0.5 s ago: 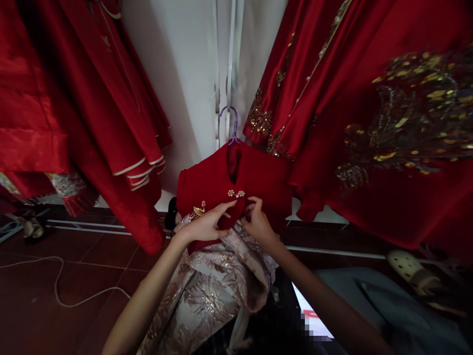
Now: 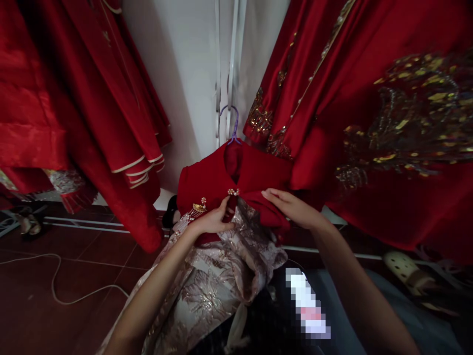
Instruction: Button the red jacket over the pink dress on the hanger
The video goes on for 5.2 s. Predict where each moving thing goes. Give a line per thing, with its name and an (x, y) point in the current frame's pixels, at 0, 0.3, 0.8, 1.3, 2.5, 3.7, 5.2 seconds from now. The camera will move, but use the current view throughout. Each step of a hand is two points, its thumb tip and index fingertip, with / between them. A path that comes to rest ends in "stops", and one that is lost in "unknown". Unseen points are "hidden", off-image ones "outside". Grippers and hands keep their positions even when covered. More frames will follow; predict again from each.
left hand: (236, 227)/(231, 196) (235, 224)/(233, 195) (211, 210)/(211, 205) (204, 209)/(201, 204) (203, 208)/(204, 205) (204, 231)/(205, 225) (220, 236)/(219, 231)

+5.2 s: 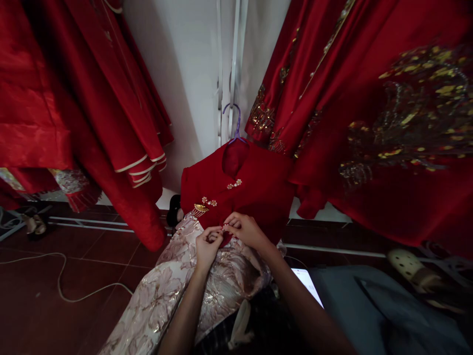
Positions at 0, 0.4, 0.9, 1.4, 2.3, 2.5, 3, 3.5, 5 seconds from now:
left hand: (223, 234)/(222, 229) (227, 235)/(224, 232) (229, 235)/(223, 230) (229, 235)/(226, 231) (228, 235)/(224, 230) (228, 236)/(227, 232) (227, 235)/(225, 234) (209, 203)/(213, 205) (236, 184)/(237, 182)
right hand: (227, 228)/(226, 225) (228, 229)/(227, 225) (244, 228)/(243, 220) (240, 229)/(237, 225) (233, 231)/(230, 228) (232, 229)/(230, 227) (230, 232)/(231, 230) (240, 240)/(239, 238) (242, 169)/(238, 163)

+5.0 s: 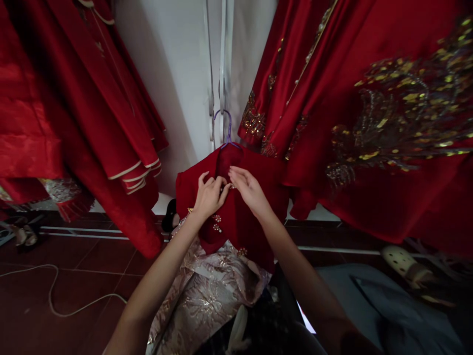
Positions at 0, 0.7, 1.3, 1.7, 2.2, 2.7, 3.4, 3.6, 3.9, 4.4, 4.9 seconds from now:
red jacket with flower clasps: (233, 205) (229, 171) (209, 211) (197, 235) stops
pink brocade dress: (209, 291) (209, 291) (220, 262) (223, 261) (221, 262) (219, 264) (222, 265) (222, 265) (221, 265) (222, 266) (220, 262)
left hand: (228, 187)/(229, 186) (179, 168)/(177, 165) unknown
right hand: (232, 173)/(229, 167) (259, 160)/(263, 167) (273, 170)/(274, 179) (284, 165)/(279, 169) (291, 171)/(284, 166) (288, 198)/(284, 188) (257, 211)/(261, 195) (252, 199)/(256, 191) (246, 209)/(252, 209) (283, 195)/(284, 194) (320, 188)/(321, 183)

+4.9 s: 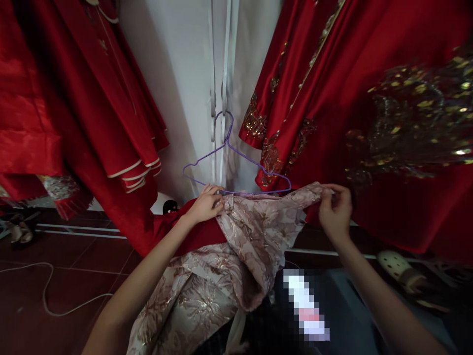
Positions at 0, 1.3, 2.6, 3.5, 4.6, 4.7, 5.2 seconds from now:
red jacket with flower clasps: (200, 237) (200, 237) (200, 237) (200, 237) (200, 237) (200, 237) (187, 235)
left hand: (224, 203)/(223, 206) (226, 208)/(225, 210) (184, 191)/(183, 193) (178, 181)/(180, 180) (186, 178)/(187, 176) (193, 174)/(194, 174) (183, 214)/(183, 211)
right hand: (325, 192)/(325, 188) (319, 177)/(315, 172) (279, 161)/(279, 161) (281, 159)/(281, 159) (278, 163)/(277, 162) stops

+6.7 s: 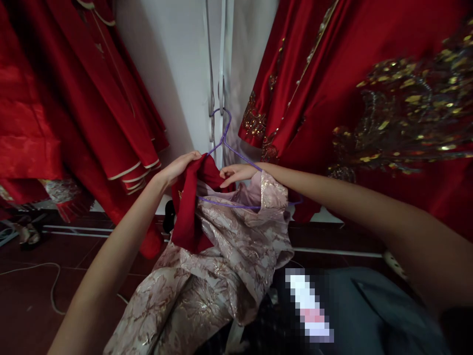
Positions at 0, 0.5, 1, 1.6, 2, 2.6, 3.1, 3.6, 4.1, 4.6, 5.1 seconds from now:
red jacket with flower clasps: (191, 195) (204, 179) (223, 177) (228, 177) (228, 178) (240, 177) (233, 195) (230, 202) (229, 205) (231, 205) (232, 209)
left hand: (200, 158)/(199, 162) (203, 158)/(202, 165) (204, 158)/(202, 166) (202, 159)/(201, 167) (203, 161)/(200, 168) (206, 168)/(202, 170) (227, 203)/(229, 196) (224, 204)/(228, 200) (223, 208)/(228, 204) (228, 202)/(231, 201) (232, 202)/(231, 201)
right hand: (223, 189)/(222, 185) (250, 186)/(252, 180) (275, 166)/(269, 162) (304, 168)/(307, 165) (302, 170)/(314, 163) (223, 190)/(229, 193) (230, 200)/(235, 197) (235, 203)/(236, 196) stops

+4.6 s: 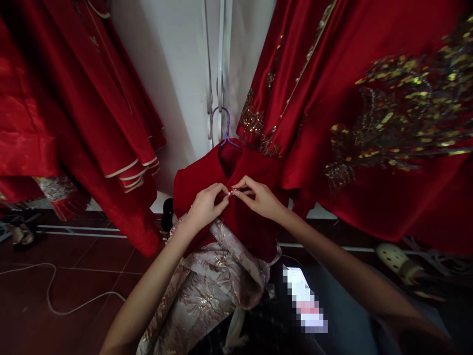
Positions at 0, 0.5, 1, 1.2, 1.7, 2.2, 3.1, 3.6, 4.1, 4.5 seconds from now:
red jacket with flower clasps: (231, 201) (231, 205) (231, 202) (231, 202) (232, 197) (231, 201) (229, 196) (227, 194) stops
left hand: (227, 199)/(230, 197) (231, 199)/(230, 197) (231, 201)/(231, 201) (232, 202)/(234, 203) (233, 224)/(237, 201) (226, 212)/(232, 221) (198, 211)/(195, 205) stops
right hand: (236, 194)/(234, 192) (237, 197)/(235, 193) (236, 199)/(235, 192) (235, 200)/(233, 192) (245, 225)/(244, 207) (242, 230)/(232, 217) (221, 213)/(221, 209) (205, 209)/(205, 207) stops

